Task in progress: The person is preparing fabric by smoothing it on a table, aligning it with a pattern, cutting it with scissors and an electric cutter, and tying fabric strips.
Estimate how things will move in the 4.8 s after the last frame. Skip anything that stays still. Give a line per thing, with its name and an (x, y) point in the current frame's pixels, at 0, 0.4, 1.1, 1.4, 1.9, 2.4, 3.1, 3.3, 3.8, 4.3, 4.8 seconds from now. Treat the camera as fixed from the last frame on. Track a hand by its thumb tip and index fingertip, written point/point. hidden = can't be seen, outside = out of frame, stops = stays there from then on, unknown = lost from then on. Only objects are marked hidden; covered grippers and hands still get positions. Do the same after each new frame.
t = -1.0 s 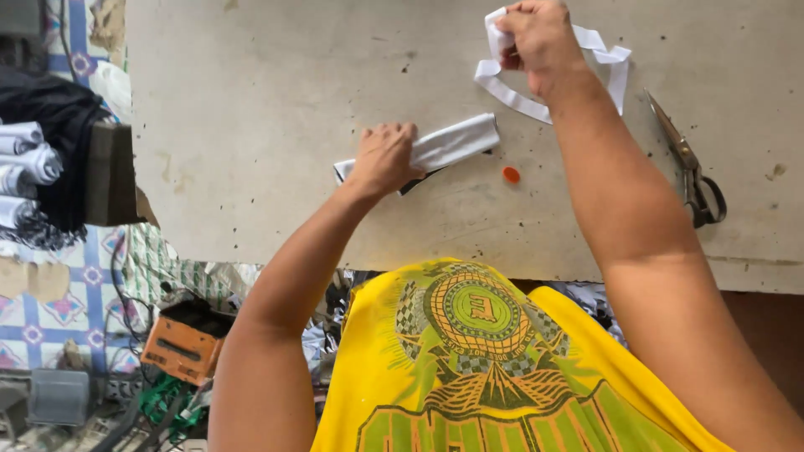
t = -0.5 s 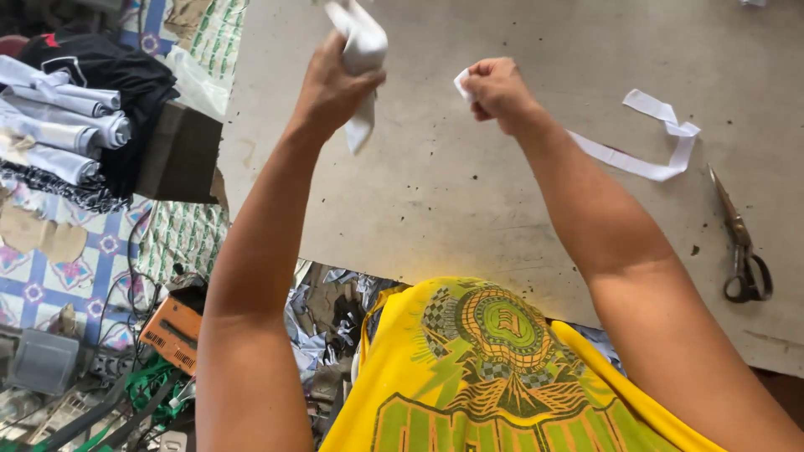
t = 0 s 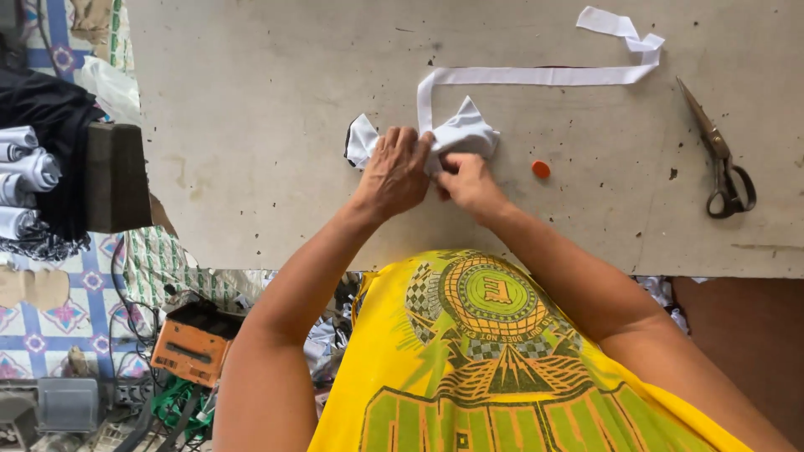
folded white fabric bundle: (425, 143) (433, 152) (429, 150) (435, 146) (434, 144) (421, 149) (418, 140) (409, 139) (415, 155) (411, 154) (403, 153)
long white fabric strip: (534, 77) (541, 76) (541, 90) (544, 89) (531, 87) (318, 39) (317, 134) (332, 106) (349, 103) (359, 102) (355, 100)
left hand: (420, 165)/(427, 142) (420, 133)/(449, 125) (427, 149)/(429, 150) (441, 149)/(432, 150) (415, 138)/(416, 142) (263, 77)/(267, 70) (394, 139)/(396, 131) (405, 153)/(416, 150) (420, 155)/(422, 151) (403, 157)/(403, 148) (408, 145)/(405, 152)
right hand: (436, 171)/(432, 178) (446, 168)/(448, 174) (432, 155)/(433, 155) (441, 157)/(437, 153) (441, 156)/(437, 150) (434, 164)/(430, 158) (428, 159)/(424, 155) (424, 162)/(418, 159) (417, 141)/(409, 138) (412, 147)/(406, 141) (411, 151)/(407, 146)

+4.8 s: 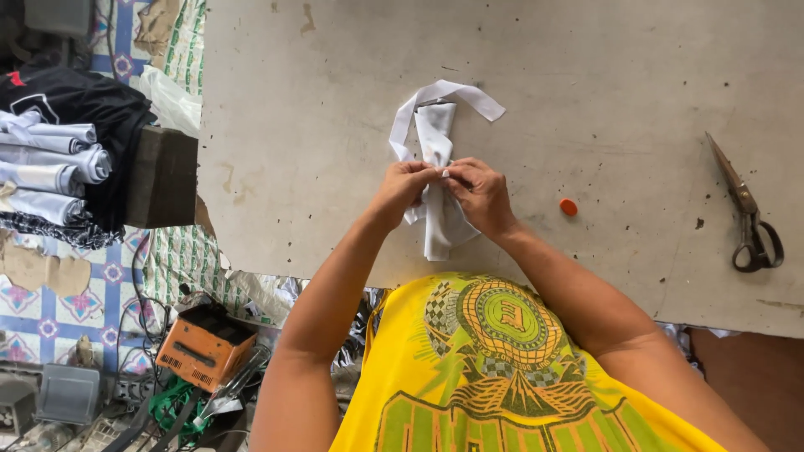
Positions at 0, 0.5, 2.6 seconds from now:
folded white fabric bundle: (438, 180) (436, 174) outside
long white fabric strip: (400, 128) (365, 134) (736, 110)
left hand: (444, 173)/(440, 179) (434, 164)/(441, 167) (570, 111)/(586, 92)
right hand: (445, 179)/(443, 174) (447, 190)/(450, 197) outside

